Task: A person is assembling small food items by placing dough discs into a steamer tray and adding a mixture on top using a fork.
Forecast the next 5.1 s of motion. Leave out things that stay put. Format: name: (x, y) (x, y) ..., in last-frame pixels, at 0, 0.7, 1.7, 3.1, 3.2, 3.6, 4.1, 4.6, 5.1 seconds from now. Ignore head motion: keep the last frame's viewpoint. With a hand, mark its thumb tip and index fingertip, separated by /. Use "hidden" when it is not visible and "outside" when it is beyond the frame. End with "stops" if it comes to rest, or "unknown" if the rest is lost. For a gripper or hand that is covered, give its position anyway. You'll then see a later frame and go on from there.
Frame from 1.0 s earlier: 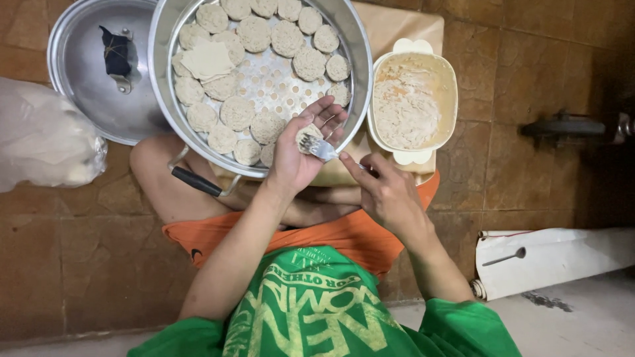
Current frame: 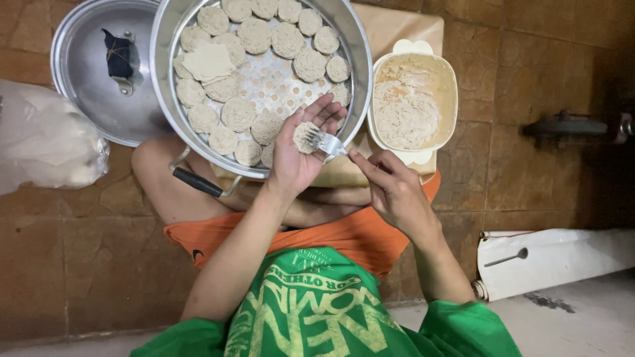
metal fork: (336, 148) (342, 150) (335, 150) (339, 153) (332, 152) (339, 148) (332, 146) (343, 146) (325, 154)
left hand: (302, 111)/(330, 96) (302, 111)/(325, 91) (302, 113)/(319, 96) (303, 118)/(317, 96) (305, 119)/(320, 98) (303, 115)/(319, 98) (294, 108)/(317, 96) (297, 111)/(324, 93) (302, 110)/(326, 94)

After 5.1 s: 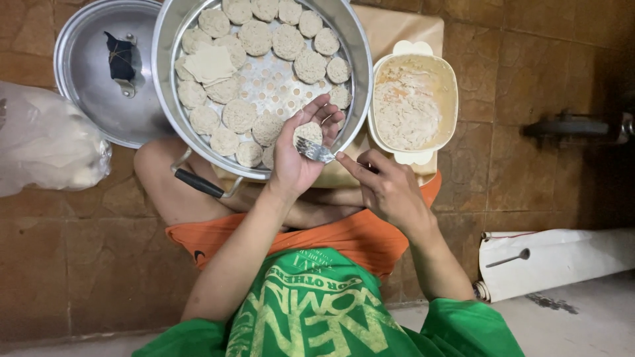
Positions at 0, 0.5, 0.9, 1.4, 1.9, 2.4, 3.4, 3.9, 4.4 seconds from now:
metal fork: (325, 156) (321, 149) (338, 147) (341, 142) (427, 116) (420, 119) (404, 110) stops
left hand: (302, 112)/(327, 96) (303, 113)/(328, 96) (303, 122)/(323, 93) (293, 115)/(321, 95) (286, 112)/(316, 93) (289, 113)/(317, 95) (298, 111)/(323, 97) (297, 112)/(323, 98) (291, 115)/(320, 98)
right hand: (365, 167)/(340, 159) (362, 164)/(338, 155) (378, 162)/(354, 155) (382, 165)/(358, 153) (452, 136)/(446, 131) (441, 127)/(445, 133) (417, 107)/(430, 119) (418, 112)/(415, 120) (409, 118)/(408, 127)

